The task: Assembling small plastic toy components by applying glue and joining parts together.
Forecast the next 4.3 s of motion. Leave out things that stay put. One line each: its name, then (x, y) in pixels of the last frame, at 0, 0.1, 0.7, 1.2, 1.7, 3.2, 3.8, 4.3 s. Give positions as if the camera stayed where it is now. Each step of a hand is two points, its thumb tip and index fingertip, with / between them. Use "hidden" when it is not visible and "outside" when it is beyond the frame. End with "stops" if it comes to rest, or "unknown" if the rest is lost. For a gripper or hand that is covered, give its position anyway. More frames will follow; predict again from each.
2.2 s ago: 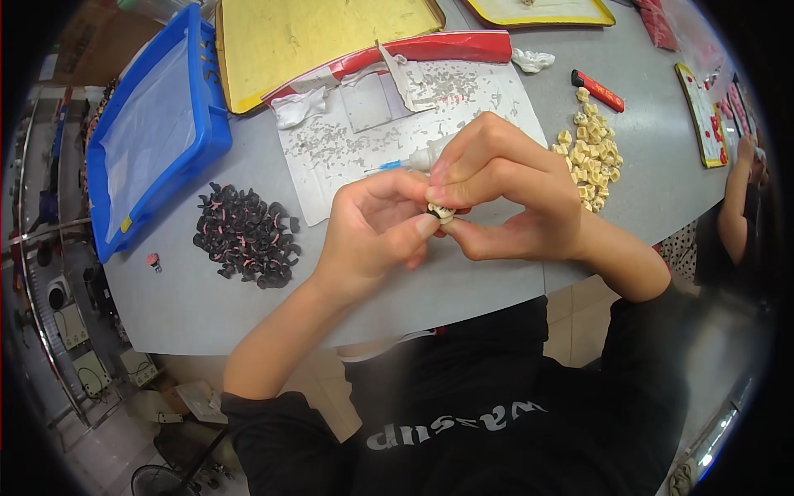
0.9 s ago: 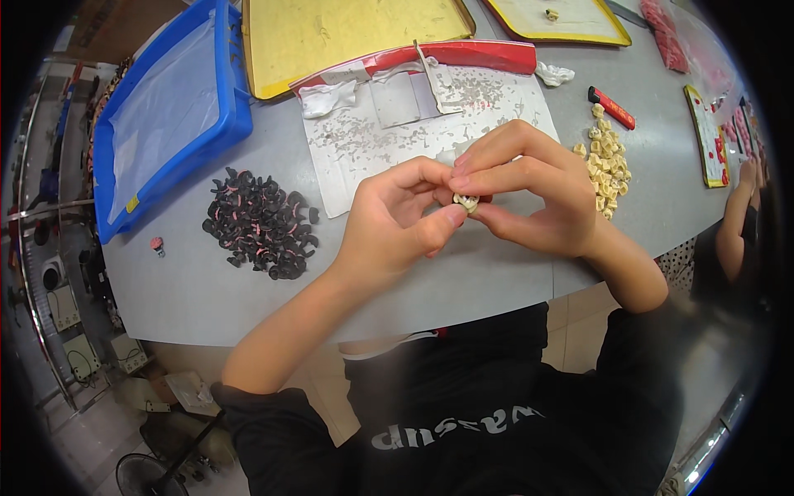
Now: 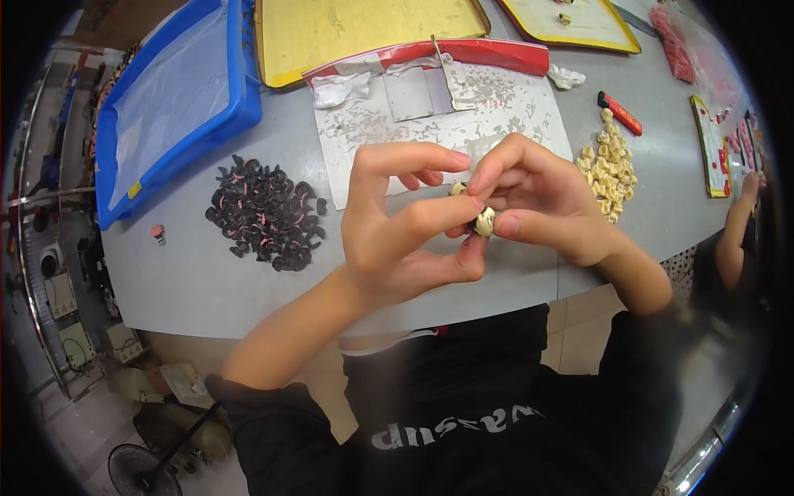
cream toy head with black hair: (483, 222) (485, 224) (484, 231) (478, 232) (485, 227) (484, 208) (490, 202) (490, 212)
right hand: (500, 229)/(475, 189) (500, 233)/(475, 188) (502, 242)/(478, 189) (498, 244)/(470, 177) (500, 246)/(474, 171) (502, 223)/(486, 189) (502, 218)/(489, 188) (498, 231)/(500, 202)

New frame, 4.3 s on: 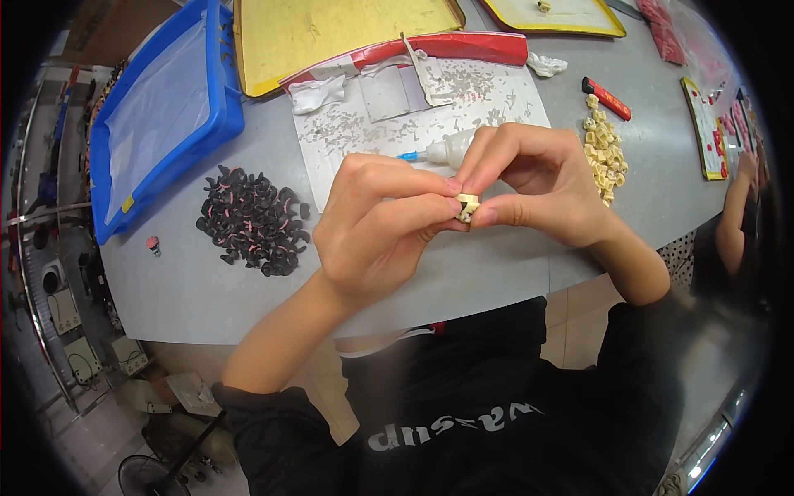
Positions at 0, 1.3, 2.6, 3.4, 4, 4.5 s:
glue bottle with blue needle tip: (457, 149) (457, 149) (504, 69) (502, 66) (539, 53) (552, 75)
cream toy head with black hair: (466, 207) (452, 194) (424, 212) (424, 212) (424, 212) hidden
black curved plastic piece: hidden hidden hidden (217, 253) (448, 169) (458, 209)
left hand: (461, 218)/(452, 202) (469, 217)/(441, 176) (241, 263)/(226, 247) (209, 261)/(210, 244) (431, 162)/(435, 161) (468, 225)/(445, 189)
right hand: (478, 225)/(477, 196) (488, 157)/(491, 142) (529, 79)/(481, 47) (535, 48)/(468, 47) (566, 42)/(518, 29) (585, 42)/(513, 42)

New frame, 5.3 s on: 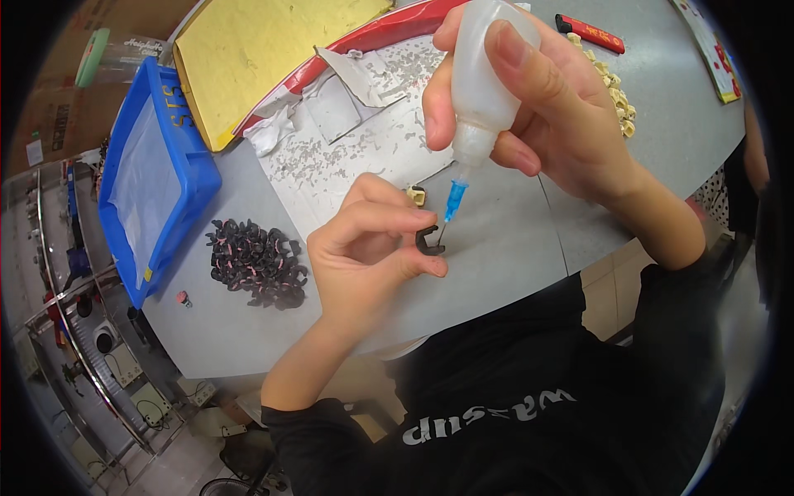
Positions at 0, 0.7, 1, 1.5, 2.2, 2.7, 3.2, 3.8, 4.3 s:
glue bottle with blue needle tip: (486, 77) (482, 89) (482, 91) (487, 93) (488, 95) (491, 90) (493, 94) (492, 86) (503, 66)
right hand: (470, 15)/(431, 48) (479, 53)/(443, 64) (482, 61)/(445, 64) (485, 73)/(451, 65) (486, 74)/(452, 64) (481, 70)/(451, 64) (477, 70)/(451, 64) (501, 55)/(463, 48) (509, 11)/(466, 29)

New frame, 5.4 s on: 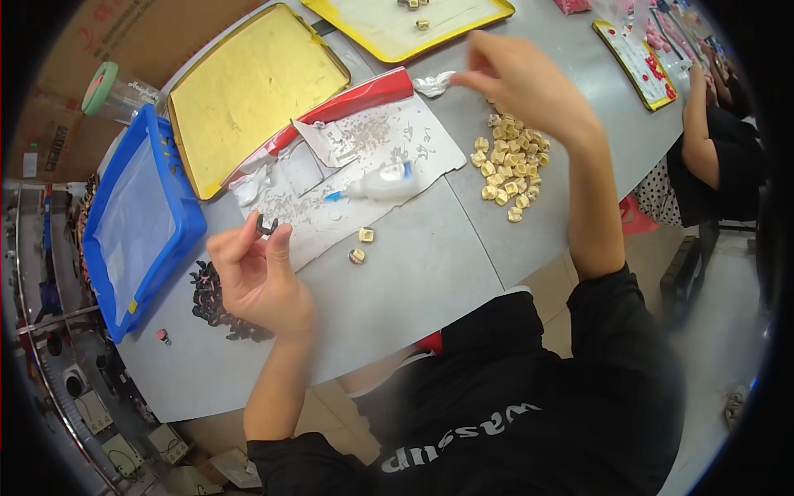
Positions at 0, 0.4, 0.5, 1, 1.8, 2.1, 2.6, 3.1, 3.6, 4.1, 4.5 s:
black curved plastic piece: (266, 227) (280, 226) (286, 224) (346, 245) (363, 255) (373, 256) (399, 304) (417, 343) (405, 335) (377, 288) (368, 272)
cream plastic toy head: hidden (474, 94) (453, 90) (368, 196) (369, 249) (375, 265) (406, 303) (424, 340) (413, 332) (382, 277) (375, 265)
left hand: (288, 225)/(257, 218) (303, 225)/(268, 215) (309, 225)/(273, 215) (363, 250)/(335, 232) (380, 267)/(355, 240) (387, 272)/(367, 251) (408, 298)/(394, 292) (403, 353)/(419, 329) (418, 342)/(401, 324) (388, 311)/(376, 255) (362, 283)/(380, 238)
right hand: (451, 91)/(476, 73) (476, 96)/(487, 84) (458, 93)/(463, 82) (381, 216)/(350, 196) (382, 260)/(354, 221) (387, 272)/(365, 215) (422, 315)/(389, 228) (444, 341)/(399, 270) (429, 333)/(382, 269) (410, 296)/(370, 266) (391, 284)/(367, 259)

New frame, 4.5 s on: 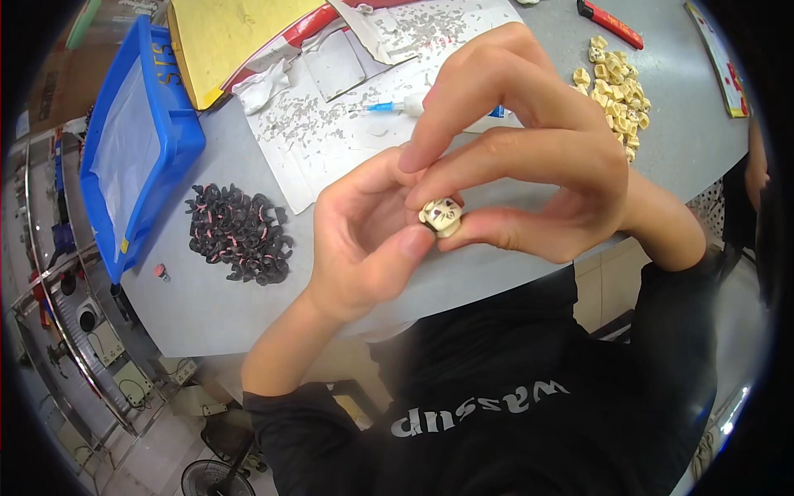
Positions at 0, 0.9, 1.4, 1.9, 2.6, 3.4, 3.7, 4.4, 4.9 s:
glue bottle with blue needle tip: (440, 108) (440, 108) (440, 108) (440, 108) (440, 108) (440, 108) (440, 108) (440, 108) (464, 101)
black curved plastic piece: (429, 226) (427, 215) (432, 215) hidden hidden (452, 279) (448, 290) (445, 283) (453, 189)
cream plastic toy head: (442, 217) (440, 205) (445, 208) (448, 215) (454, 250) (455, 286) (455, 295) (454, 285) (461, 187)
left hand: (419, 243)/(450, 174) (422, 221)/(452, 164) (438, 218)/(450, 172) (451, 233)/(441, 183) (445, 277)/(462, 221) (468, 299)/(435, 281) (473, 311)/(445, 286) (471, 295)/(436, 273) (437, 200)/(442, 185)
right hand: (461, 250)/(432, 208) (468, 217)/(433, 180) (468, 219)/(432, 177) (463, 232)/(433, 190) (464, 263)/(431, 227) (477, 307)/(446, 272) (480, 314)/(453, 282) (479, 301)/(458, 270) (477, 118)/(471, 70)

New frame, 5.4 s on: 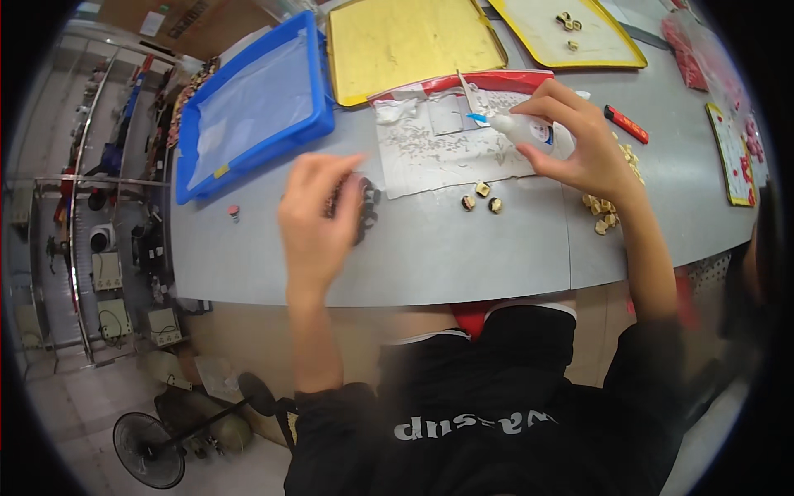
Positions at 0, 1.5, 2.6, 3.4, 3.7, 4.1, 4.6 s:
glue bottle with blue needle tip: (531, 131) (547, 79) (537, 110) stops
black curved plastic piece: hidden (343, 175) (478, 166) stops
left hand: (355, 188)/(354, 164) (361, 172)/(360, 160) (487, 182)/(432, 123) (487, 180)/(431, 122) (488, 181)/(431, 123) (486, 181)/(431, 124) (489, 184)/(437, 127)
right hand: (530, 151)/(523, 119) (565, 63)/(528, 65) (561, 81)/(525, 106) (558, 83)/(526, 108) unknown

